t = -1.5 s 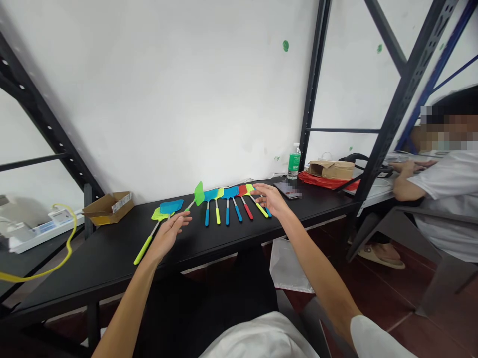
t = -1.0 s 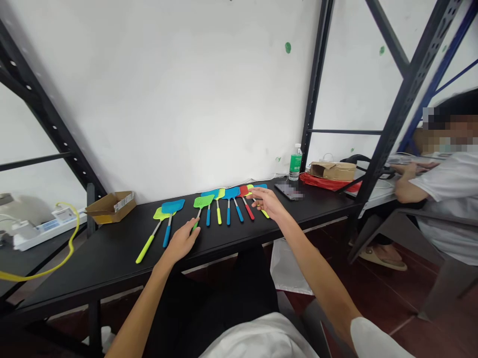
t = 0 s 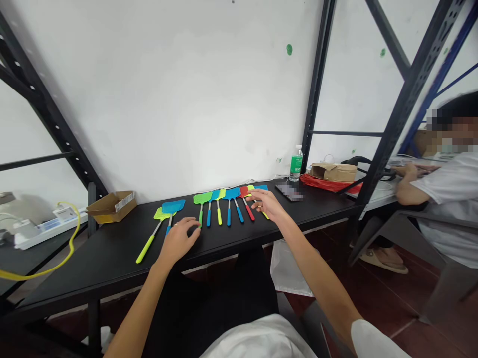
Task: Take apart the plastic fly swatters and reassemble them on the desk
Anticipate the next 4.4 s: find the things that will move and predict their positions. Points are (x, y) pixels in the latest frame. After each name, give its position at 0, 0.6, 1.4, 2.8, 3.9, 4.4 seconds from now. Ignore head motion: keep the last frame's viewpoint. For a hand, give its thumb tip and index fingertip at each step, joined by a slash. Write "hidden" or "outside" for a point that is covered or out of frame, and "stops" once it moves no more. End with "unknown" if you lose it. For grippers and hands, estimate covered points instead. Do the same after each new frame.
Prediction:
blue fly swatter: (171, 217) (174, 216) (230, 204) (231, 205) (231, 202) (223, 197)
left hand: (198, 228)/(200, 226) (169, 230)/(165, 233) (209, 227)/(214, 220) (212, 228)/(212, 229) (197, 225)/(197, 222) (206, 223)/(208, 224)
right hand: (251, 192)/(249, 194) (250, 194)/(248, 194) (242, 195)/(233, 200) (242, 193)/(242, 198) (248, 187)/(238, 195) (251, 187)/(243, 190)

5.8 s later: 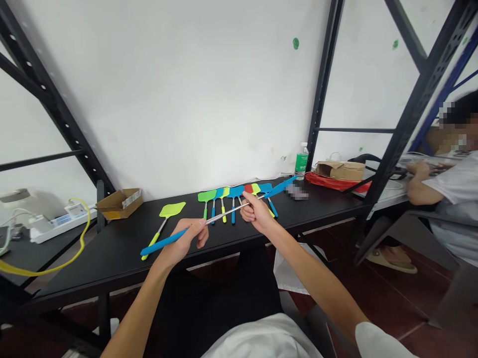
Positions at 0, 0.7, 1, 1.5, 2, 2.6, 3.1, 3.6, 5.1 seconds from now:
blue fly swatter: (228, 212) (215, 205) (209, 203) (217, 207) (214, 203) (208, 201) (194, 210) (195, 208) (203, 207)
left hand: (206, 219)/(199, 242) (153, 218)/(142, 239) (148, 214)/(140, 235) (180, 212)/(171, 235) (150, 212)/(138, 235) (114, 208)/(125, 227) (106, 213)/(110, 228) (97, 214)/(104, 230) (132, 208)/(134, 225)
right hand: (242, 191)/(252, 212) (273, 177)/(284, 191) (274, 174)/(283, 191) (249, 184)/(260, 204) (271, 177)/(282, 190) (266, 179)/(268, 191) (266, 183)/(263, 187) (270, 181)/(273, 190) (265, 187)/(266, 192)

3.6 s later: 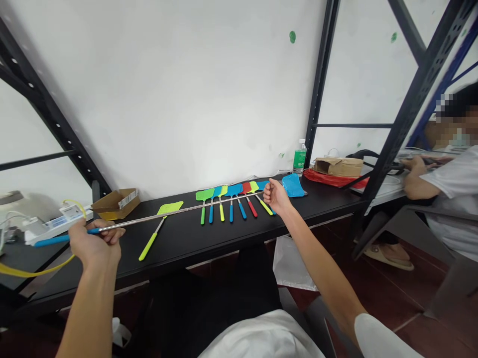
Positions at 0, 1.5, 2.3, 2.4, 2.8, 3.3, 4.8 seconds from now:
blue fly swatter: (190, 208) (199, 206) (198, 208) (199, 208) (198, 207) (194, 203) (204, 205)
left hand: (90, 216)/(97, 232) (126, 209)/(128, 226) (150, 209)/(136, 225) (151, 210)/(137, 226) (152, 209)/(137, 226) (139, 206)/(127, 226) (65, 220)/(73, 228)
right hand: (268, 179)/(270, 188) (262, 185)/(263, 190) (256, 189)/(257, 190) (256, 189)/(257, 191) (255, 191)/(256, 193) (262, 185)/(261, 186) (300, 181)/(289, 178)

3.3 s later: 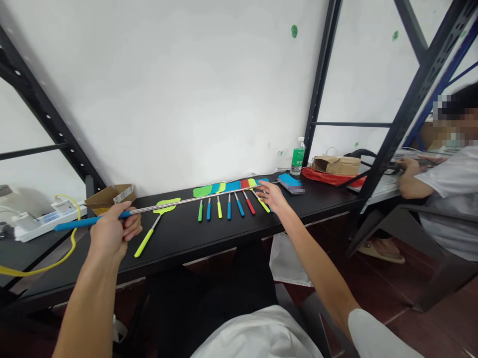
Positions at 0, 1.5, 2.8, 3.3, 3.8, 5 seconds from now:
blue fly swatter: (193, 199) (203, 202) (228, 198) (236, 198) (247, 200) (191, 192)
left hand: (135, 201)/(123, 221) (57, 215)/(66, 224) (142, 213)/(140, 217) (173, 216)/(180, 214) (191, 219)/(201, 215) (190, 205)/(196, 201)
right hand: (261, 182)/(260, 184) (299, 178)/(288, 175) (312, 169)/(300, 163) (291, 171)/(277, 169) (284, 173)/(270, 168) (233, 195)/(227, 197)

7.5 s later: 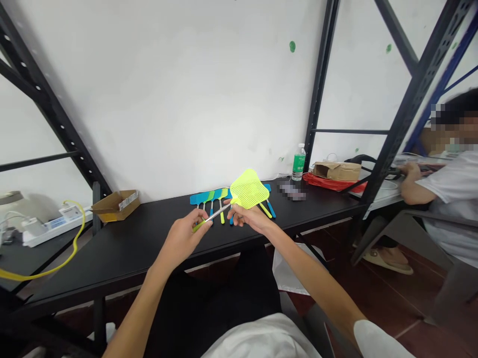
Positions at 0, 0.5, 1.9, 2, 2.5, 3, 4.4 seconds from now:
yellow-green fly swatter: (228, 206) (233, 206) (242, 199) (241, 199) (239, 198) (236, 195) (226, 214)
left hand: (210, 223)/(208, 223) (218, 223)/(215, 222) (215, 225)/(208, 239) (210, 225)/(206, 234) (206, 223)/(204, 226) (203, 217)/(205, 215) (208, 217)/(204, 239)
right hand: (233, 205)/(226, 207) (232, 203)/(232, 209) (258, 183)/(258, 188) (259, 181)/(255, 187) (258, 182)/(250, 188) (251, 186)/(243, 192) (236, 199)/(247, 219)

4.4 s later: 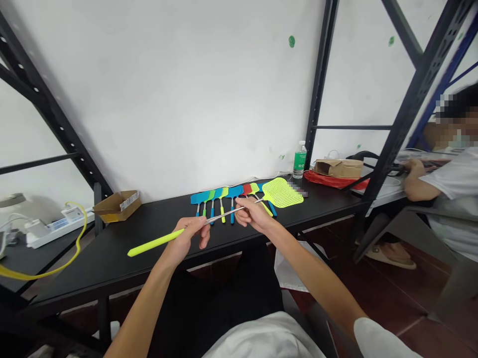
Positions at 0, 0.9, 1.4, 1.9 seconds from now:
yellow-green fly swatter: (226, 214) (210, 205) (204, 209) (174, 204)
left hand: (207, 217)/(204, 239) (131, 216)/(118, 242) (111, 224)/(100, 247) (81, 223)/(83, 233)
right hand: (236, 198)/(247, 218) (282, 179)/(294, 193) (281, 181)/(293, 195) (274, 177)/(266, 183)

